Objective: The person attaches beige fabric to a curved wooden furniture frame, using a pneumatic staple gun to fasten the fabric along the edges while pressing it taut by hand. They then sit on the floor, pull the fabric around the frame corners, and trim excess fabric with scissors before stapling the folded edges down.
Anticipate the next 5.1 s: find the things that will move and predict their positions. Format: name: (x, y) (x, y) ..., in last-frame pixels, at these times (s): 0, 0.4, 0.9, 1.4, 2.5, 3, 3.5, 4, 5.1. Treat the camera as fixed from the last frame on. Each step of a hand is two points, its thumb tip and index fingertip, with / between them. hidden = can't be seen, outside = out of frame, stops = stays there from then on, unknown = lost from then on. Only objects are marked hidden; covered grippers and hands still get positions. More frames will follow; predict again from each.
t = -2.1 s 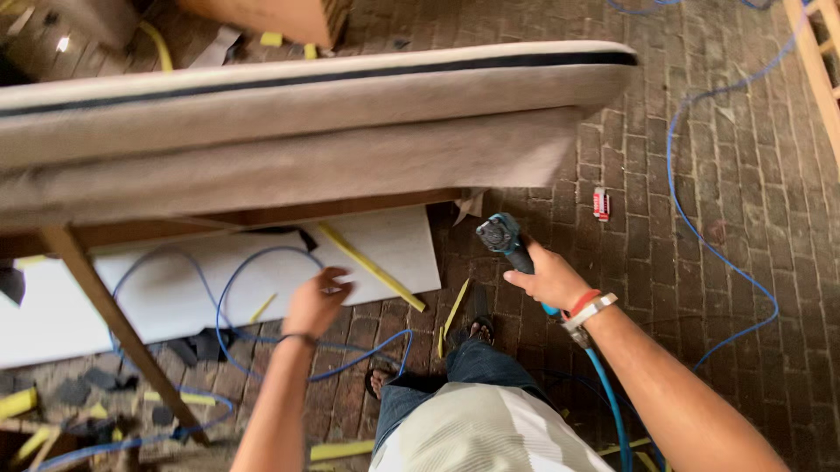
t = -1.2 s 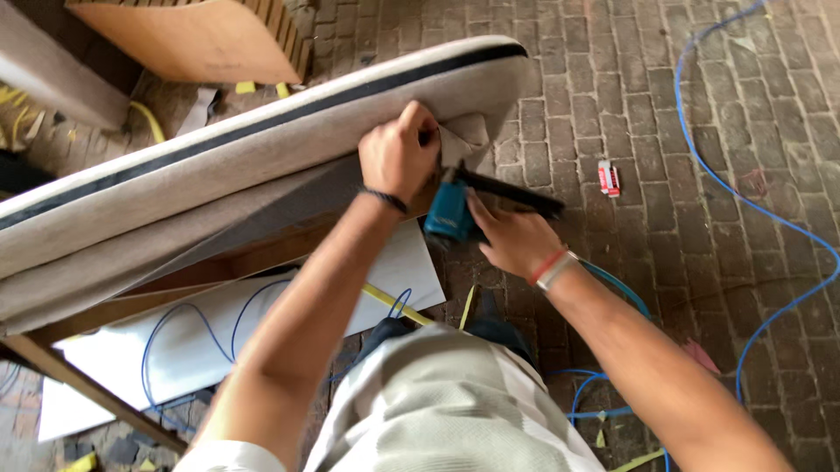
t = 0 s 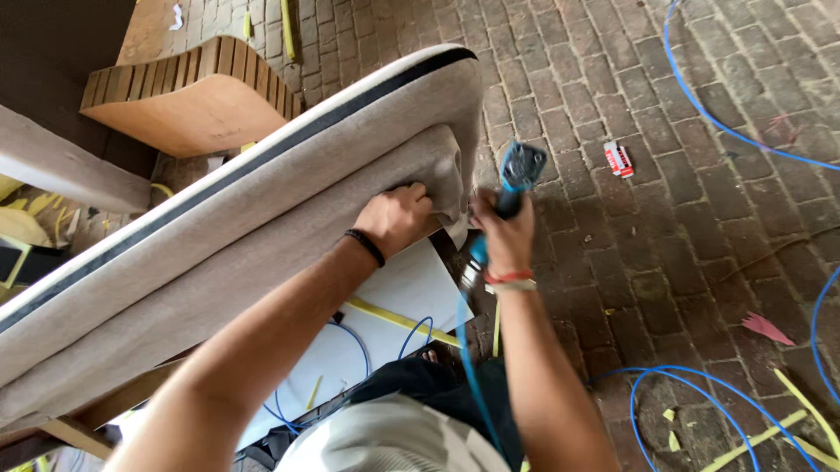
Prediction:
blue pneumatic staple gun: (512, 187) (480, 198) (467, 192) (486, 216) (445, 221) (437, 226) (398, 214) (421, 222) (396, 246)
beige upholstery fabric: (262, 262) (299, 244) (293, 255) (282, 256) (304, 225) (278, 231) (243, 249) (261, 246) (266, 245)
left hand: (429, 220)/(422, 214) (424, 169)/(450, 158) (439, 174)/(470, 149) (435, 165)/(460, 139) (436, 159)/(452, 134) (357, 211)/(366, 170) (341, 228)/(354, 190) (362, 199)/(367, 163) (353, 213)/(364, 182)
right hand: (476, 200)/(494, 194) (441, 197)/(474, 186) (434, 189)/(467, 184) (460, 221)/(473, 217) (452, 204)/(441, 200) (444, 219)/(434, 228) (373, 212)/(372, 191) (402, 216)/(425, 217) (410, 222)/(400, 238)

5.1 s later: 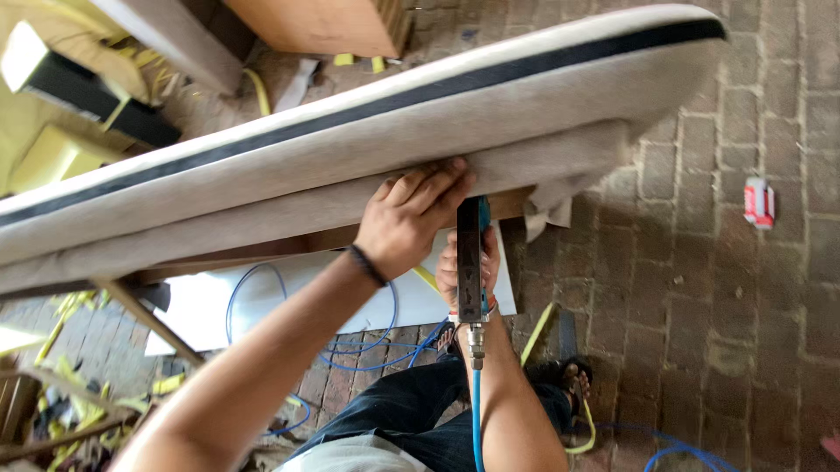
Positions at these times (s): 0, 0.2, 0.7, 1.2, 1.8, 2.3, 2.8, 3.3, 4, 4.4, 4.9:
blue pneumatic staple gun: (471, 252) (443, 249) (372, 241) (366, 245) (380, 228) (396, 280) (363, 277) (365, 263) (449, 248) (480, 299) (396, 367)
beige upholstery fabric: (328, 210) (312, 206) (272, 210) (258, 219) (269, 214) (288, 208) (290, 209) (290, 210) (279, 213) (258, 225) (136, 185)
left hand: (437, 209)/(465, 178) (319, 239)/(339, 200) (275, 236)/(295, 205) (257, 232)/(288, 206) (324, 220)/(331, 190) (323, 210)/(332, 188) (327, 209)/(334, 188) (325, 208)/(332, 186) (318, 210)/(330, 189) (313, 228)/(326, 202) (359, 421)/(323, 335)
right hand: (496, 227)/(479, 246) (464, 228)/(437, 241) (351, 232)/(358, 216) (334, 241)/(352, 209) (353, 232)/(367, 211) (421, 271)/(394, 280) (388, 267)/(350, 263) (390, 246)/(368, 256) (471, 239)/(442, 240) (485, 321)/(463, 286) (380, 398)/(366, 341)

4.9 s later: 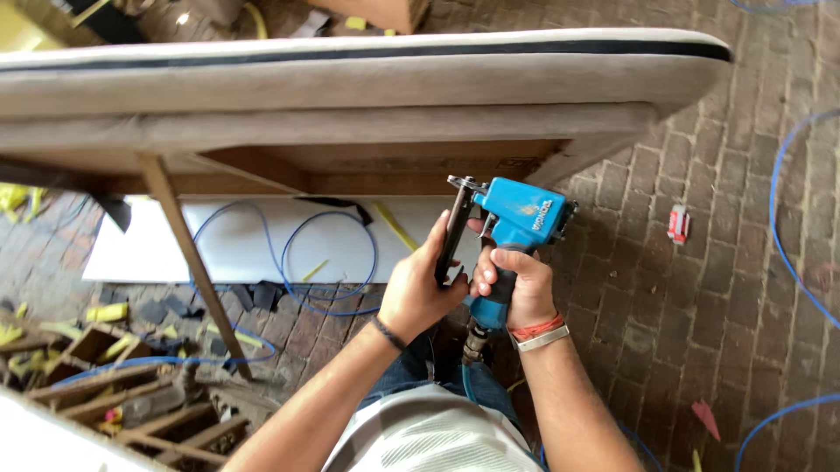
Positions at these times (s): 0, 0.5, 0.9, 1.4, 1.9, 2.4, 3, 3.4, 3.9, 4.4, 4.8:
blue pneumatic staple gun: (505, 239) (396, 198) (169, 188) outside outside outside outside outside outside outside (115, 131)
strip of metal staples: hidden hidden hidden hidden hidden hidden hidden hidden outside outside (92, 131)
left hand: (458, 282)/(442, 216) (310, 299)/(306, 245) (133, 302)/(147, 284) (70, 340)/(87, 333) outside outside outside outside outside outside outside/(40, 177)
right hand: (502, 251)/(473, 226) (417, 204)/(392, 195) (187, 190)/(159, 182) outside outside outside outside outside outside outside (129, 144)/(108, 115)

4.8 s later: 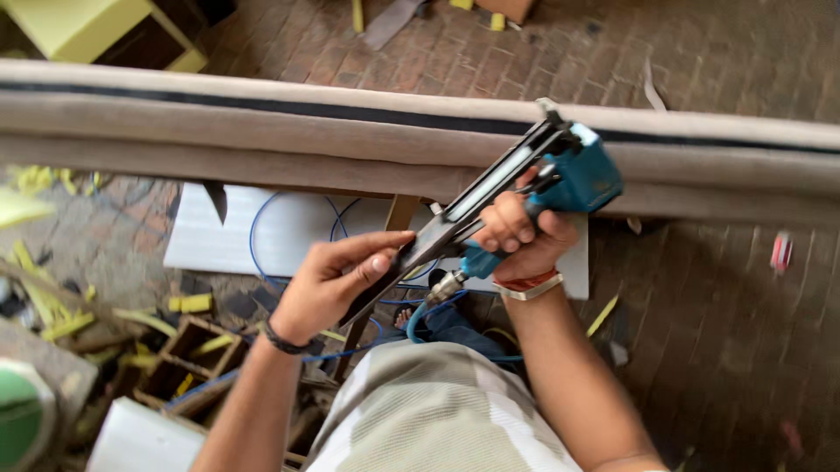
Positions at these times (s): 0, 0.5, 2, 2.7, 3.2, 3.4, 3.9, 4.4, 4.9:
blue pneumatic staple gun: (532, 194) (581, 334) (754, 250) (718, 237) (613, 233) (609, 233) (611, 252) (597, 262) (588, 268)
beige upholstery fabric: (407, 177) (407, 177) (605, 197) (606, 194) (534, 194) (528, 199) (533, 203) (542, 196) (547, 190)
left hand: (391, 252)/(408, 235) (504, 290)/(516, 333) (786, 255)/(798, 220) (762, 246)/(792, 227) (607, 237)/(643, 205) (606, 242)/(647, 208) (610, 242)/(655, 215) (637, 216)/(669, 208) (633, 218)/(662, 206)
right hand: (554, 213)/(526, 174) (579, 355)/(556, 331) (751, 242)/(745, 212) (708, 221)/(698, 197) (599, 227)/(602, 216) (598, 223)/(594, 201) (601, 248)/(601, 208) (592, 254)/(620, 263) (607, 265)/(596, 276)

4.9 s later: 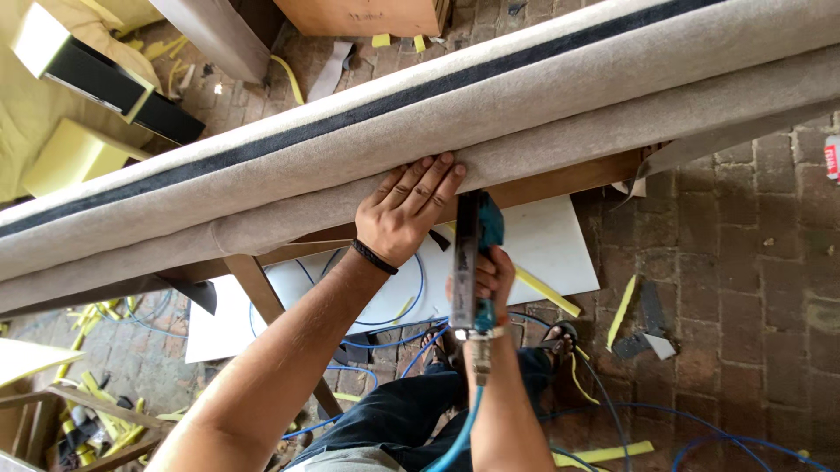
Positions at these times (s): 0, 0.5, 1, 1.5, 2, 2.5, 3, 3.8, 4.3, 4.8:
blue pneumatic staple gun: (476, 260) (485, 245) (580, 214) (667, 183) (497, 246) (392, 292) (348, 248) (347, 236) (351, 235) (357, 238)
beige upholstery fabric: (413, 186) (421, 180) (456, 173) (468, 174) (334, 203) (259, 224) (274, 223) (276, 220) (259, 229) (272, 233)
left hand: (442, 189)/(458, 163) (437, 190)/(456, 165) (432, 191)/(454, 170) (427, 190)/(452, 175) (381, 223)/(392, 193) (274, 247)/(287, 237) (280, 246)/(281, 248) (296, 235)/(306, 231) (285, 246)/(288, 243) (296, 260)/(310, 259)
right hand: (499, 249)/(488, 266) (512, 236)/(490, 232) (607, 205)/(594, 191) (718, 165)/(693, 148) (522, 241)/(492, 226) (400, 299)/(383, 274) (331, 259)/(342, 223) (332, 234)/(342, 223) (341, 234)/(349, 230) (348, 235)/(362, 238)

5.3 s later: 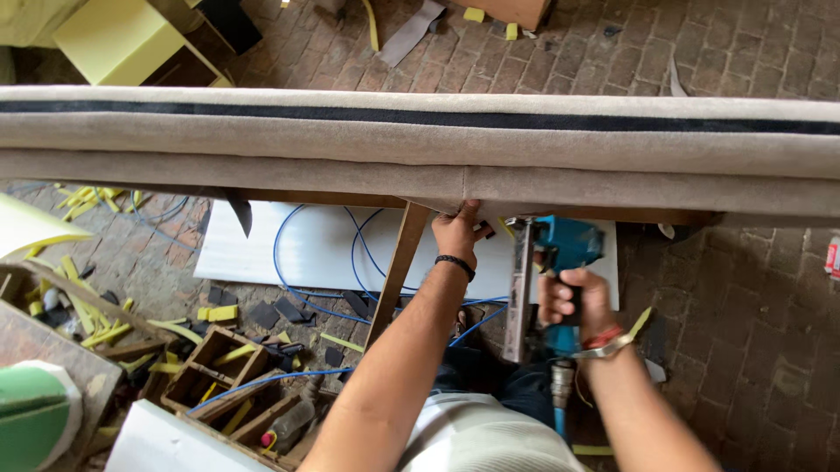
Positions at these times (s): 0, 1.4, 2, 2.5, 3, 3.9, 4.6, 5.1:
blue pneumatic staple gun: (555, 273) (526, 262) (573, 270) (549, 258) (453, 261) (500, 272) (459, 255) (445, 251)
beige upholstery fabric: (440, 186) (447, 189) (506, 188) (428, 183) (408, 181) (415, 183) (425, 175) (433, 176)
left hand: (475, 200)/(472, 201) (454, 204)/(453, 212) (548, 212)/(589, 184) (433, 198)/(445, 179) (422, 194)/(442, 179) (401, 233)/(410, 201) (438, 226)/(452, 196) (423, 226)/(440, 196)
right hand: (568, 274)/(542, 265) (537, 256)/(533, 256) (586, 268)/(574, 268) (557, 250)/(541, 239) (465, 253)/(445, 253) (479, 299)/(478, 271) (464, 292)/(462, 235) (449, 288)/(453, 233)

